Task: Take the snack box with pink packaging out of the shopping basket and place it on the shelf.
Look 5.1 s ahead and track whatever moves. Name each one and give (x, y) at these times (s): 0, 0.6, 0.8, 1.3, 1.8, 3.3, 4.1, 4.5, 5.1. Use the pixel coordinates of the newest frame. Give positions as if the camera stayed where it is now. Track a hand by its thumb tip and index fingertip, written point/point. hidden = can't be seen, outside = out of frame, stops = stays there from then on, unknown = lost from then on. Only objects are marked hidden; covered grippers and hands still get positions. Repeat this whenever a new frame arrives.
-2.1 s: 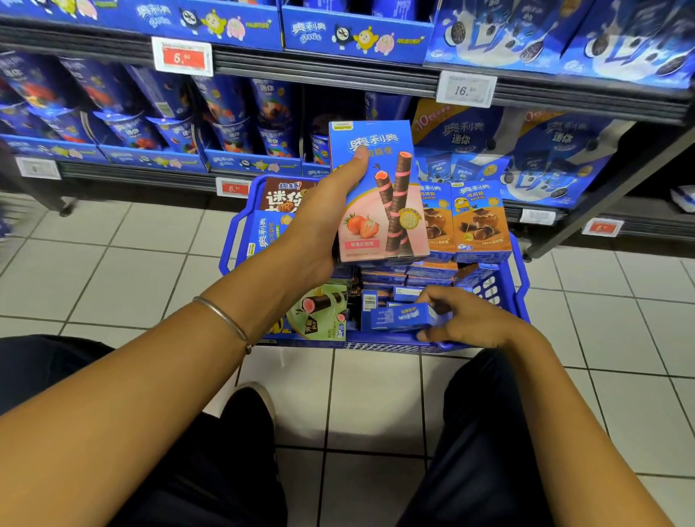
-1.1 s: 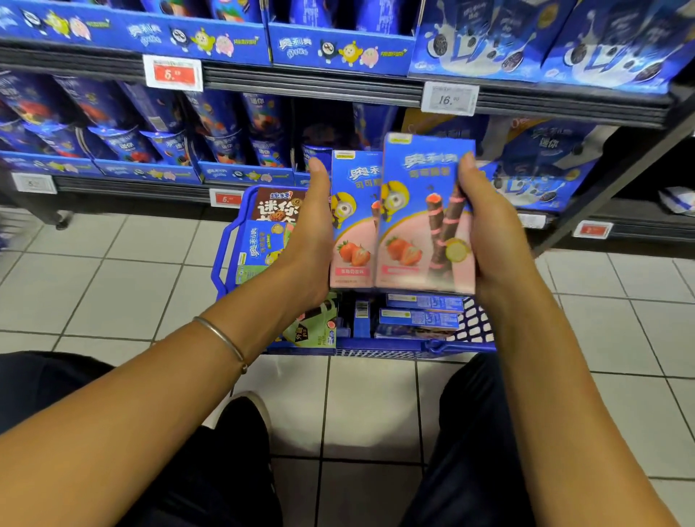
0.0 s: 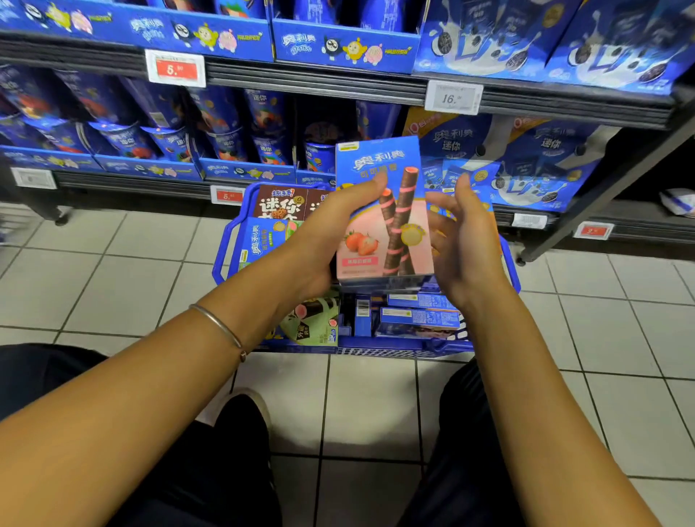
pink and blue Oreo wafer roll box: (418, 318) (398, 321) (396, 327) (396, 329) (390, 327) (413, 200) (364, 158) (305, 80) hidden
pink and blue Oreo wafer roll box: (382, 210) (379, 200) (381, 203) (381, 203) (380, 200) (352, 225) hidden hidden hidden
left hand: (387, 185)/(407, 222) (383, 168)/(401, 202) (384, 171)/(401, 208) (385, 173)/(402, 209) (382, 171)/(402, 208) (347, 147)/(382, 188) (330, 114)/(376, 141) (265, 68)/(337, 91) unknown
right hand: (457, 177)/(421, 199) (403, 323)/(415, 313) (409, 330)/(416, 310) (410, 332)/(419, 322) (398, 327)/(406, 331) (421, 197)/(413, 204) (385, 165)/(373, 171) (335, 101)/(318, 112) unknown

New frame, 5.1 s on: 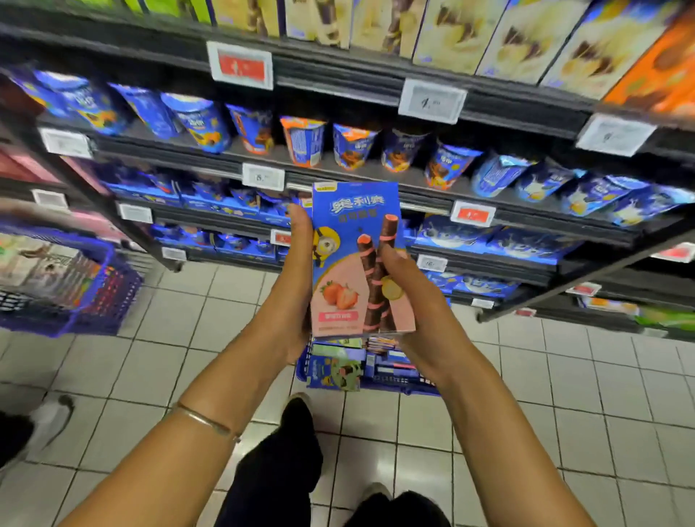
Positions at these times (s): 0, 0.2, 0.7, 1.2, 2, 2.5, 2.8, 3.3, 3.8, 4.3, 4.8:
pink and blue Oreo wafer roll box: (359, 259) (375, 192) hidden hidden hidden hidden hidden hidden hidden hidden hidden
left hand: (305, 207)/(382, 226) (257, 73)/(408, 138) unknown
right hand: (368, 248)/(351, 257) (401, 161)/(358, 189) unknown

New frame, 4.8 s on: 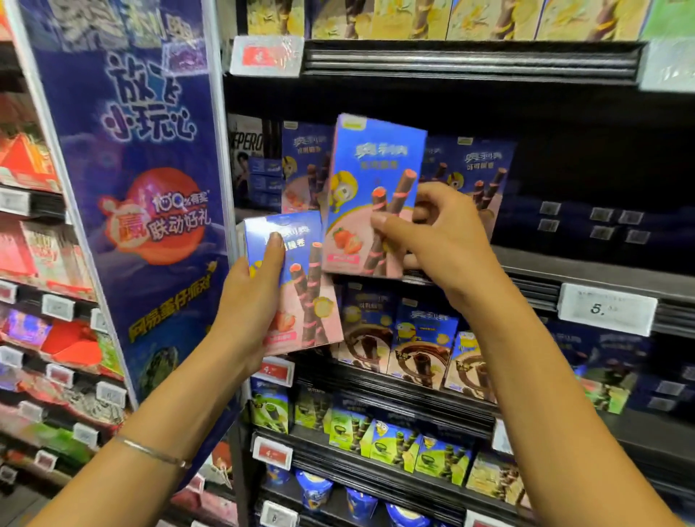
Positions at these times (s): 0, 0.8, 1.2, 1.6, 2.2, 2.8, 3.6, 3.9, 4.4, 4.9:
pink and blue Oreo wafer roll box: (372, 198) (371, 180) (362, 179) (361, 178) (365, 174) stops
pink and blue Oreo wafer roll box: (299, 283) (288, 284) (285, 284) (289, 283) (317, 245) (406, 203) (422, 186) stops
pink and blue Oreo wafer roll box: hidden hidden hidden hidden hidden (314, 238) (315, 251) (318, 250) (346, 241) (492, 185)
left hand: (275, 234)/(295, 258) (265, 233)/(285, 260) (266, 231)/(286, 256) (271, 228)/(290, 254) (293, 192)/(316, 210) (282, 208)/(296, 215) (287, 220)/(301, 227) (290, 219)/(302, 228) (319, 209)/(333, 215) (366, 163)/(345, 148)
right hand: (374, 220)/(389, 205) (373, 190)/(401, 185) (371, 190)/(388, 187) (366, 192)/(385, 191) (327, 234)/(346, 213) (417, 214)/(427, 196) (435, 197)/(455, 193) (436, 197)/(449, 197) (420, 183)/(431, 187) (503, 185)/(523, 173)

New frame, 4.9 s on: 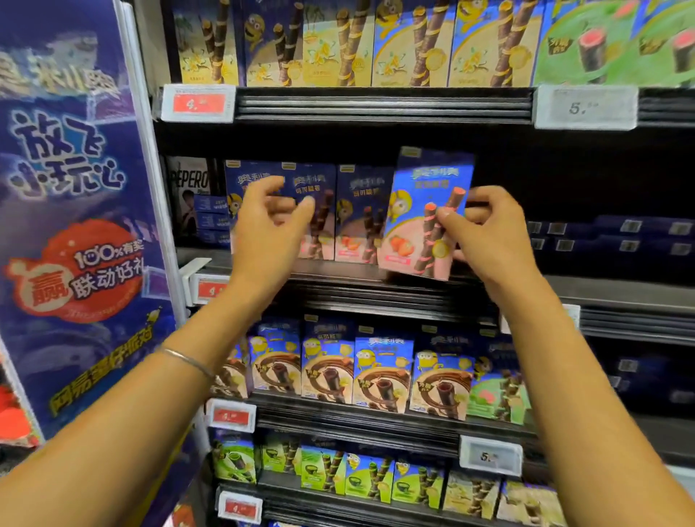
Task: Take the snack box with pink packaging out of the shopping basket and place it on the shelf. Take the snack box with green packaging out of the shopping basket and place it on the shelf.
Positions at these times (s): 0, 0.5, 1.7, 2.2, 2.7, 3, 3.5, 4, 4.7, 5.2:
pink and blue Oreo wafer roll box: (245, 185) (254, 204) (258, 203) (258, 203) (259, 206) (260, 204) (271, 200) (271, 200) hidden hidden
pink and blue Oreo wafer roll box: (426, 214) (427, 220) (427, 218) (427, 218) (425, 218) (420, 217) (406, 227) (406, 227) hidden hidden
left hand: (307, 199)/(286, 185) (293, 208)/(223, 189) (298, 216)/(239, 207) (295, 226)/(233, 209) (291, 231)/(235, 215) (283, 218)/(231, 212) (314, 200)/(282, 199) (413, 437)/(416, 425) outside outside
right hand: (437, 212)/(453, 200) (442, 214)/(461, 212) (426, 229)/(440, 224) (427, 231)/(433, 233) (422, 232)/(427, 237) (426, 225)/(436, 231) (481, 228)/(477, 250) (658, 462)/(626, 440) outside outside

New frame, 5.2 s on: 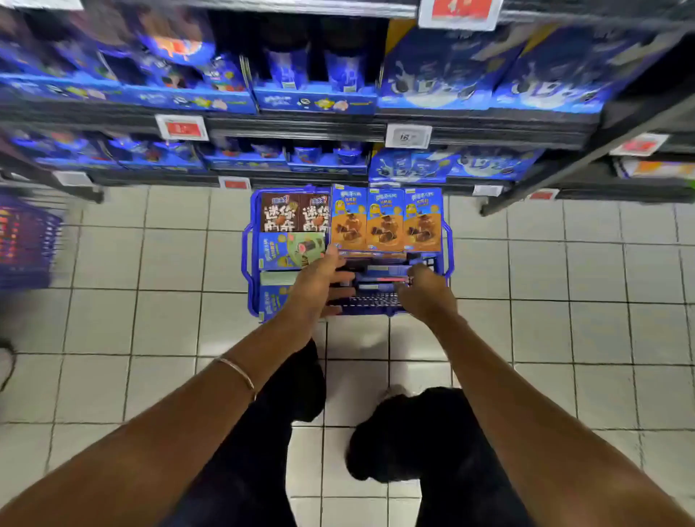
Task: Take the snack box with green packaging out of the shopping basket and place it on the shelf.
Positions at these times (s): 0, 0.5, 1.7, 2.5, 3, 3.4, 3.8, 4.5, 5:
pink and blue Oreo wafer roll box: (382, 272) (376, 273) (356, 225) (355, 227) (341, 224) (327, 217) (344, 229) hidden hidden
pink and blue Oreo wafer roll box: hidden (344, 291) (344, 291) (355, 291) (387, 267) (414, 238) (385, 240) (354, 249) (347, 246)
pink and blue Oreo wafer roll box: hidden (375, 301) (375, 301) (375, 301) (375, 301) (375, 301) (375, 301) (375, 301) (364, 291)
left hand: (328, 247)/(349, 262) (334, 209)/(359, 229) (360, 236)/(350, 225) (336, 218)/(350, 215) (318, 209)/(347, 221) (294, 202)/(331, 211) (316, 212)/(357, 218) (343, 225)/(357, 225) (331, 221)/(351, 216)
right hand: (402, 286)/(408, 279) (394, 279)/(387, 266) (393, 226)/(377, 235) (352, 276)/(356, 277) (410, 260)/(404, 247) (437, 251)/(433, 229) (383, 266)/(391, 241) (382, 260)/(373, 249) (368, 292)/(373, 286)

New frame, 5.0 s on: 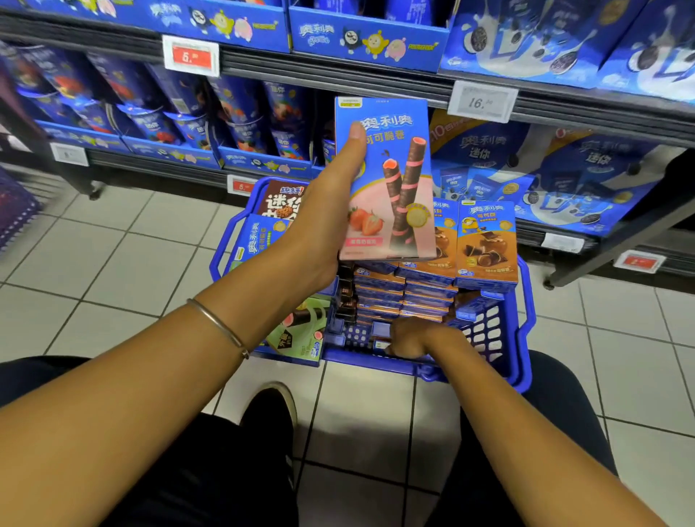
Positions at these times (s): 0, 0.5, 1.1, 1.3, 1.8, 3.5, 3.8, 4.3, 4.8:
pink and blue Oreo wafer roll box: (386, 179) (366, 164) (375, 167) (380, 173) (373, 204) hidden hidden hidden hidden
pink and blue Oreo wafer roll box: (383, 346) (385, 343) (408, 300) (457, 240) (441, 183) (399, 169) (398, 170) (404, 168) (392, 165)
pink and blue Oreo wafer roll box: (381, 330) (381, 330) (381, 330) (381, 330) (381, 330) (388, 334) (388, 334) (404, 301) (518, 147)
left hand: (365, 134)/(396, 158) (341, 115)/(381, 138) (352, 114)/(383, 142) (360, 122)/(388, 149) (370, 138)/(405, 169) (320, 146)/(333, 165) (399, 151)/(411, 171) (392, 131)/(423, 150) (378, 129)/(401, 145)
right hand: (390, 348)/(397, 344) (398, 352)/(398, 358) (418, 283)/(428, 272) (471, 230)/(494, 218) (470, 175)/(478, 166) (409, 350)/(411, 346) (405, 348)/(409, 349) (421, 308)/(407, 263) (529, 173)/(509, 145)

